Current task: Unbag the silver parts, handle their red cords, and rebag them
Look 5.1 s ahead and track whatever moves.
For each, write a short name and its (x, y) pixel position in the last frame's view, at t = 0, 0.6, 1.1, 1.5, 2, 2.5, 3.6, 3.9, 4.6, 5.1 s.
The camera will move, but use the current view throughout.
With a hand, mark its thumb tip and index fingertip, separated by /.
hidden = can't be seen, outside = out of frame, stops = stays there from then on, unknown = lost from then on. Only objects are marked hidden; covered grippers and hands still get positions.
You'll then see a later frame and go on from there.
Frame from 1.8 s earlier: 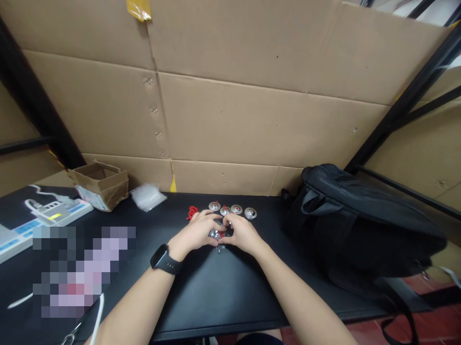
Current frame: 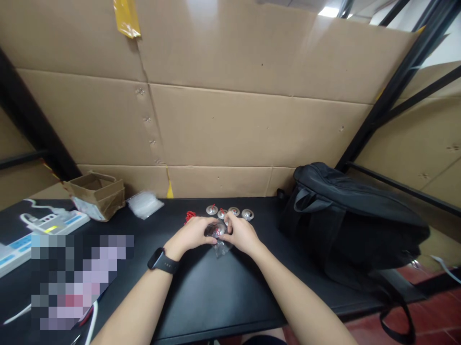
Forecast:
clear plastic bag with silver cymbals: (219, 235) (219, 229) (209, 235) (217, 224) (217, 230) (218, 226) (192, 200) (190, 199) (180, 201) (180, 201)
left hand: (215, 242)/(221, 224) (213, 241)/(222, 222) (200, 232)/(208, 224) (211, 227)/(208, 229) (207, 232)/(217, 224) (214, 231)/(215, 231) (191, 204)/(192, 197) (188, 203)/(187, 198) (213, 209)/(213, 204) (211, 212)/(209, 210)
right hand: (221, 238)/(225, 224) (220, 233)/(222, 219) (218, 235)/(218, 233) (226, 227)/(227, 229) (230, 230)/(219, 229) (224, 230)/(221, 230) (233, 216)/(231, 212) (236, 215)/(233, 212) (239, 215)/(237, 210) (243, 214)/(240, 209)

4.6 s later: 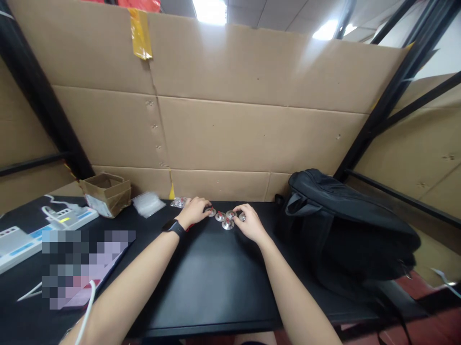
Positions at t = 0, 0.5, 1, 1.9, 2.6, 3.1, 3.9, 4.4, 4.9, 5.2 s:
small clear plastic bag: hidden hidden hidden (160, 192) (211, 229) (212, 235) (211, 241) (214, 229) stops
left hand: (211, 211)/(212, 207) (208, 213)/(208, 212) (147, 210)/(151, 204) (167, 198)/(171, 188) (207, 229)/(218, 225) (206, 245)/(215, 234) (205, 218)/(213, 210) (207, 214)/(208, 217) (206, 207)/(207, 209) (210, 209)/(208, 211)
right hand: (236, 218)/(233, 212) (239, 216)/(237, 212) (239, 216)/(236, 212) (239, 214)/(235, 212) (233, 222)/(227, 221) (224, 239)/(220, 237) (220, 252)/(218, 234) (224, 229)/(225, 228) (229, 224)/(223, 221) (228, 222)/(223, 220)

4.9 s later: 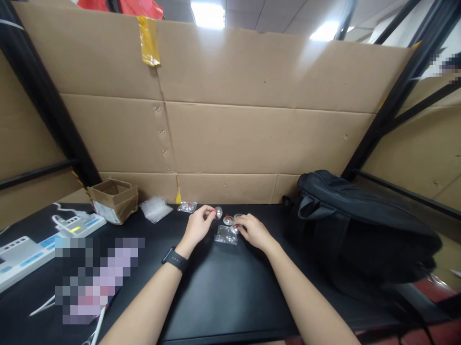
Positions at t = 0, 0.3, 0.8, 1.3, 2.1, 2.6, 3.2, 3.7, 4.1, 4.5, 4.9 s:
silver cymbal with red cord: (218, 213) (220, 211) (218, 211) (219, 215) (228, 219) (228, 214) (230, 215) (231, 215) (231, 218) (232, 218) (242, 216)
silver cymbal with red cord: (235, 228) (235, 228) (239, 226) (243, 233) (235, 218) (236, 214) (232, 215) (233, 215) (232, 218) (233, 218) (243, 216)
left hand: (216, 212)/(216, 214) (219, 213)/(217, 216) (217, 215)/(213, 219) (218, 217)/(218, 214) (224, 220)/(225, 221) (224, 213)/(225, 215) (228, 214)/(230, 214) (230, 216)/(231, 216) (229, 217)/(229, 217) (228, 218)/(228, 218) (225, 234)/(227, 232)
right hand: (239, 228)/(232, 225) (237, 226)/(232, 224) (242, 225)/(236, 221) (248, 231)/(242, 232) (242, 217)/(240, 220) (243, 214)/(240, 216) (237, 216)/(236, 217) (237, 216)/(236, 217) (236, 218)/(235, 212) (233, 226)/(231, 212) (240, 222)/(239, 209)

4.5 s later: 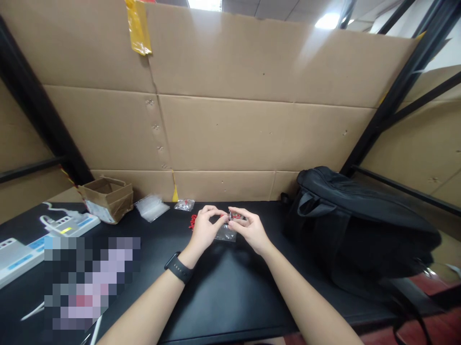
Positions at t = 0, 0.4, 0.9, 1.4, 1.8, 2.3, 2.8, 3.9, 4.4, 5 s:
silver cymbal with red cord: (230, 216) (240, 213) (243, 235) (243, 237) (240, 234) (235, 231) (230, 228) (232, 232) (229, 226) (229, 229)
silver cymbal with red cord: (231, 216) (242, 213) (244, 235) (244, 237) (241, 234) (237, 231) (231, 229) (232, 232) (229, 226) (230, 229)
left hand: (226, 216)/(226, 216) (223, 232)/(225, 229) (227, 242)/(229, 237) (231, 246)/(232, 242) (229, 239)/(227, 241) (226, 236)/(224, 240) (225, 234)/(224, 239) (228, 239)/(231, 244) (220, 241)/(227, 235) (223, 235)/(220, 237)
right hand: (231, 224)/(229, 209) (238, 220)/(237, 207) (242, 247)/(238, 241) (242, 251)/(241, 241) (237, 248)/(240, 237) (231, 243)/(235, 233) (236, 241)/(236, 238) (233, 238)/(235, 227) (238, 228)/(237, 224) (238, 232)/(238, 232)

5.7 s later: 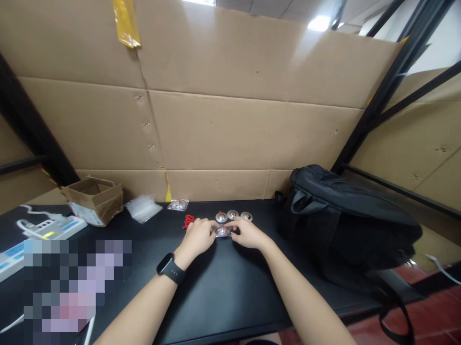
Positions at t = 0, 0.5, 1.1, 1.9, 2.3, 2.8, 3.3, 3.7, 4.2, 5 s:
small clear plastic bag: (223, 232) (224, 225) (221, 221) (195, 203) stops
silver cymbal with red cord: (223, 232) (224, 225) (220, 220) (194, 203) stops
silver cymbal with red cord: (224, 232) (225, 225) (222, 220) (195, 203) stops
left hand: (212, 230)/(218, 228) (219, 228)/(219, 229) (218, 225)/(218, 213) (190, 204)/(191, 201) (170, 213)/(169, 208) (159, 221)/(156, 217) (155, 220)/(154, 217) (156, 223)/(152, 217) (147, 221)/(145, 205) (153, 202)/(157, 196)
right hand: (234, 235)/(223, 228) (229, 227)/(225, 227) (226, 228)/(226, 217) (234, 216)/(236, 206) (240, 221)/(236, 215) (232, 228)/(226, 220) (231, 228)/(225, 221) (231, 229)/(225, 221) (231, 229)/(224, 218) (239, 220)/(234, 209)

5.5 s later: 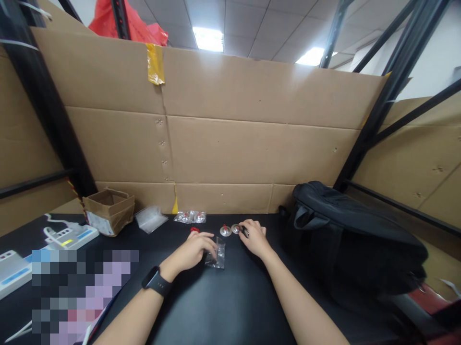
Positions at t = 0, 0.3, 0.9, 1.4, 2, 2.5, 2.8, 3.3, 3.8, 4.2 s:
silver cymbal with red cord: (225, 231) (225, 231) (227, 233) (225, 233) (226, 228) (220, 226) (223, 225) (227, 228) (227, 232) (239, 223)
left hand: (200, 249)/(216, 256) (220, 228)/(226, 224) (230, 232)/(232, 234) (226, 229)/(225, 232) (223, 225)/(225, 227) (217, 226)/(218, 228) (222, 226)/(224, 229) (224, 228)/(227, 231) (224, 230)/(225, 232) (213, 244)/(219, 248)
right hand: (241, 232)/(238, 227) (238, 229)/(235, 230) (241, 225)/(239, 227) (244, 223)/(243, 225) (241, 222)/(238, 222) (237, 225)/(234, 226) (235, 226)/(232, 226) (232, 229)/(230, 228) (227, 241)/(227, 224) (238, 230)/(239, 217)

